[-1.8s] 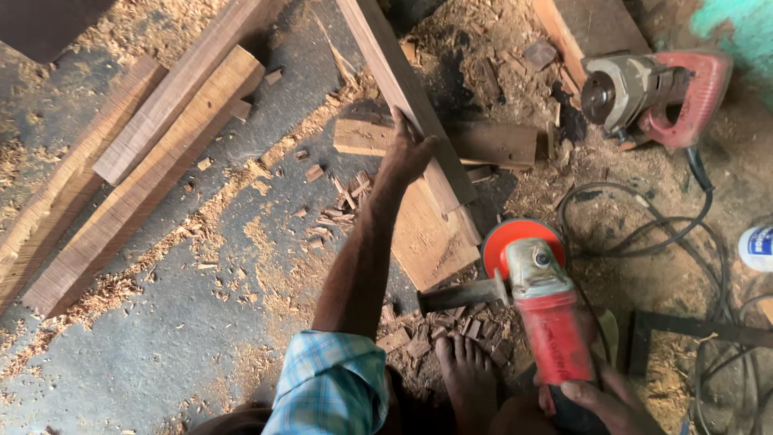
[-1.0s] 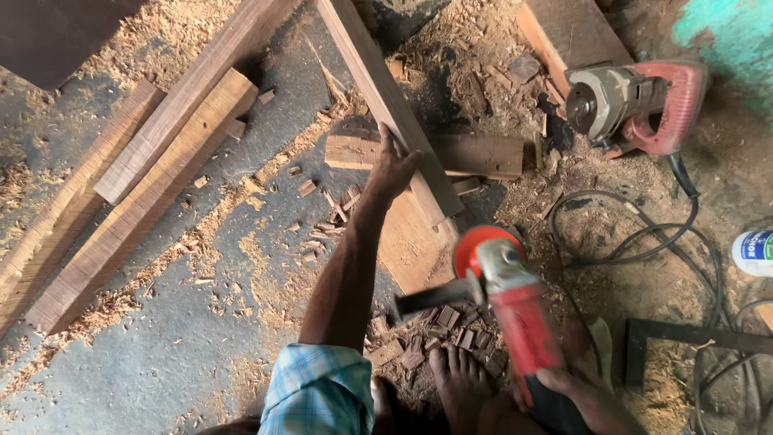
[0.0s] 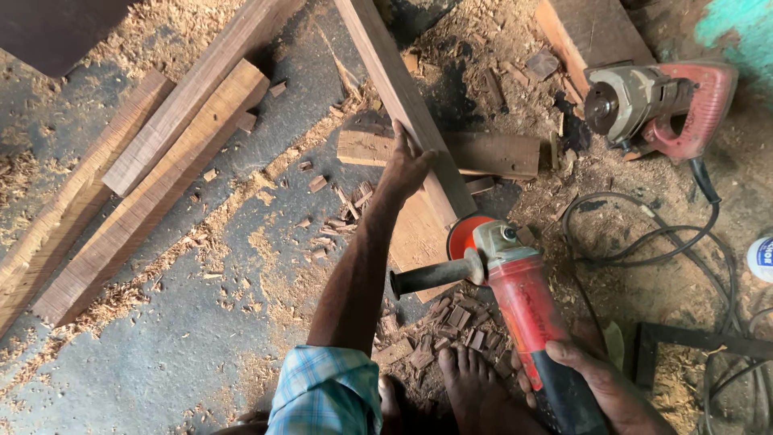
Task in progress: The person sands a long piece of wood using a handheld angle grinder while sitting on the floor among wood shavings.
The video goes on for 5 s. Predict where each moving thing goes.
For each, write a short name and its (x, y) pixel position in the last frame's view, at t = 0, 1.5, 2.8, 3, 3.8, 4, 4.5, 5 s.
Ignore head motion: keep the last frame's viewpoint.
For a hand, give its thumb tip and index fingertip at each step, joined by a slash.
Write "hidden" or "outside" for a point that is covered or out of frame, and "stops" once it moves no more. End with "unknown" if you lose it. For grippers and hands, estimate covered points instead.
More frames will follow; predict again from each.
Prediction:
red angle grinder: (522, 292) (529, 323) (509, 300) (506, 295) (501, 294) (519, 300) (500, 297) (519, 326)
right hand: (553, 346)/(519, 347) (559, 403)/(552, 365) (526, 358)/(508, 348) (525, 354)/(508, 347) (517, 353)/(508, 346) (532, 376)/(520, 352) (520, 378)/(509, 356) (522, 414)/(526, 377)

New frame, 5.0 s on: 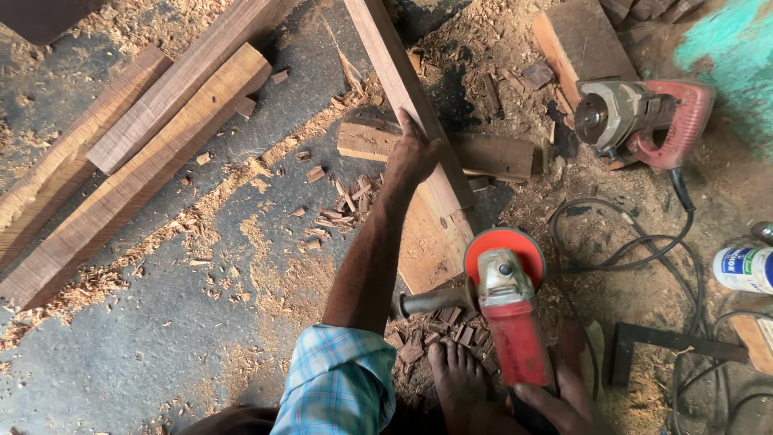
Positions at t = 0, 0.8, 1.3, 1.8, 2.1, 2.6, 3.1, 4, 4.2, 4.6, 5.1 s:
red angle grinder: (513, 321) (526, 323) (516, 297) (510, 292) (514, 285) (510, 278) (501, 280) (524, 332) (531, 333) (514, 311) (522, 316)
right hand: (515, 406)/(520, 370) (544, 387)/(527, 360) (537, 357)/(507, 353) (534, 351)/(504, 346) (537, 342)/(509, 348) (525, 336)/(509, 332) (513, 336)/(502, 331) (535, 399)/(531, 357) (542, 405)/(538, 364) (530, 379)/(528, 353) (542, 384)/(529, 359)

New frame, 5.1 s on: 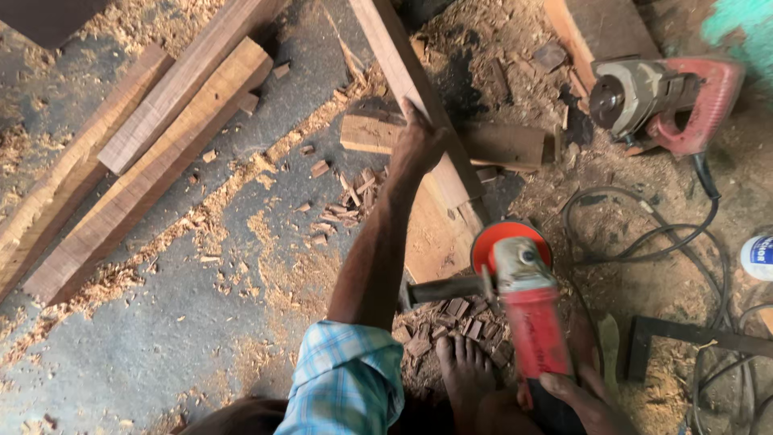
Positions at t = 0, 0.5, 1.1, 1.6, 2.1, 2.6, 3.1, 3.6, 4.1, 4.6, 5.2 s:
red angle grinder: (531, 309) (529, 287) (521, 294) (517, 278) (515, 274) (494, 279) (501, 316) (528, 314) (516, 300) (521, 307) (527, 295)
right hand: (551, 378)/(539, 353) (547, 348)/(529, 334) (537, 348)/(516, 342) (540, 338)/(510, 339) (538, 330)/(510, 336) (505, 342)/(498, 326) (510, 385)/(514, 352) (544, 397)/(542, 360) (539, 360)/(527, 338) (542, 396)/(537, 354) (551, 367)/(527, 346)

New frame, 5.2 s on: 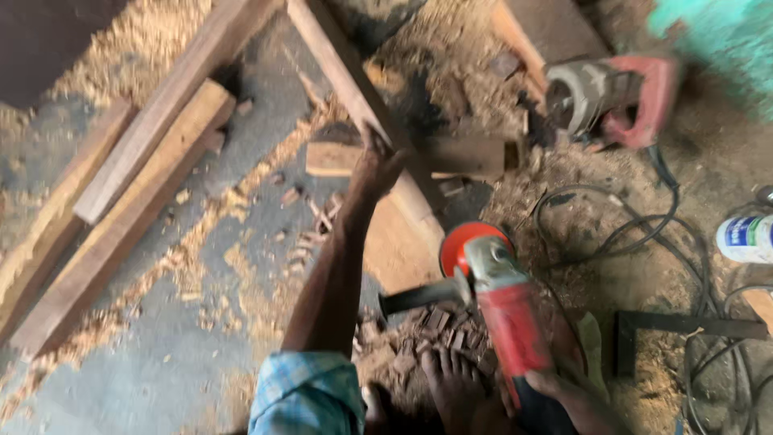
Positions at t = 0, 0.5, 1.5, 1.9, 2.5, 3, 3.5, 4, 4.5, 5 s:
red angle grinder: (507, 308) (476, 296) (478, 293) (496, 306) (484, 285) (473, 288) (467, 304) (489, 327) (503, 312) (476, 301)
right hand: (535, 381)/(514, 360) (493, 352)/(479, 338) (499, 351)/(483, 339) (514, 361)/(501, 348) (503, 343)/(490, 343) (491, 346)/(483, 335) (484, 373)/(482, 343) (504, 393)/(501, 355) (526, 386)/(520, 352) (498, 368)/(493, 344)

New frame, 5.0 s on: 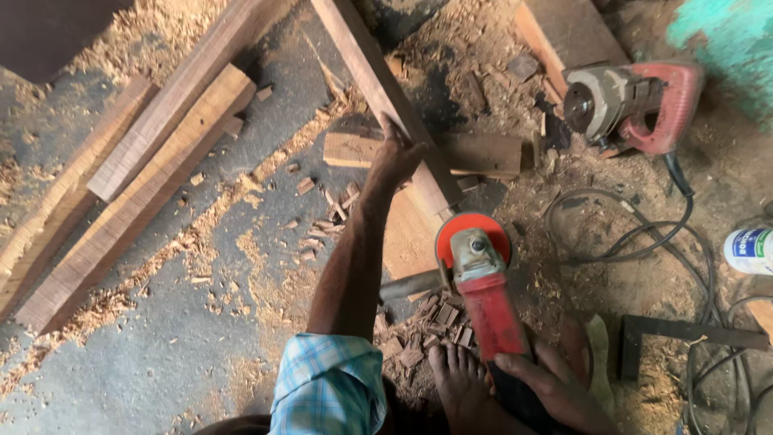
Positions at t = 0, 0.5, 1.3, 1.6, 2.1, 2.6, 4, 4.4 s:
red angle grinder: (487, 295) (519, 305) (498, 278) (512, 293) (490, 279) (498, 275) (480, 299) (507, 323)
right hand: (508, 361)/(502, 338) (538, 372)/(527, 342) (523, 336)/(502, 345) (536, 355)/(514, 345) (515, 336)/(495, 341) (520, 334)/(500, 342) (491, 368)/(489, 348) (530, 395)/(539, 343)

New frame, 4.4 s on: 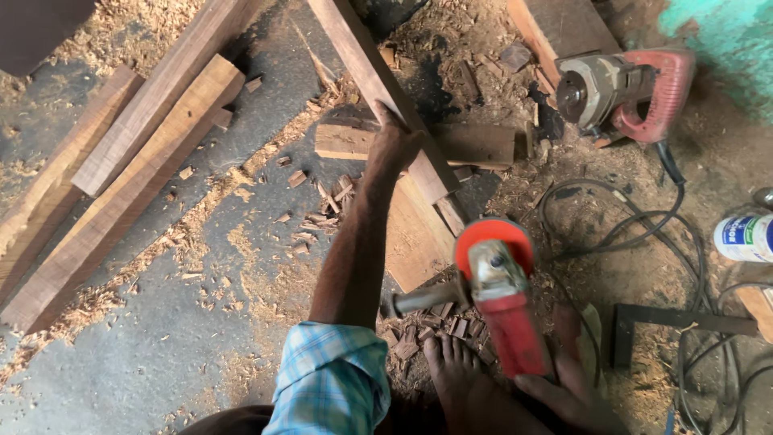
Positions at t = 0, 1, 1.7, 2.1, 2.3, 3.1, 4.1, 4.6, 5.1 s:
red angle grinder: (507, 313) (475, 278) (487, 267) (529, 307) (499, 285) (529, 319) (477, 295) (483, 290) (491, 279)
long wooden beam with tenon: (382, 92) (381, 90) (377, 91) (375, 87) (377, 88) (370, 92) (370, 91) (365, 90) (362, 90)
left hand: (421, 137)/(369, 104) (420, 136)/(368, 104) (414, 137)/(364, 105) (413, 135)/(364, 103) (412, 135)/(363, 104) (398, 136)/(350, 101) (416, 138)/(370, 88) (404, 138)/(373, 99) (403, 139)/(356, 100)
right hand: (530, 384)/(539, 332) (496, 344)/(492, 321) (510, 324)/(492, 325) (554, 372)/(541, 338) (519, 347)/(506, 329) (547, 384)/(544, 328) (500, 360)/(492, 315) (511, 345)/(504, 324) (520, 342)/(509, 330)

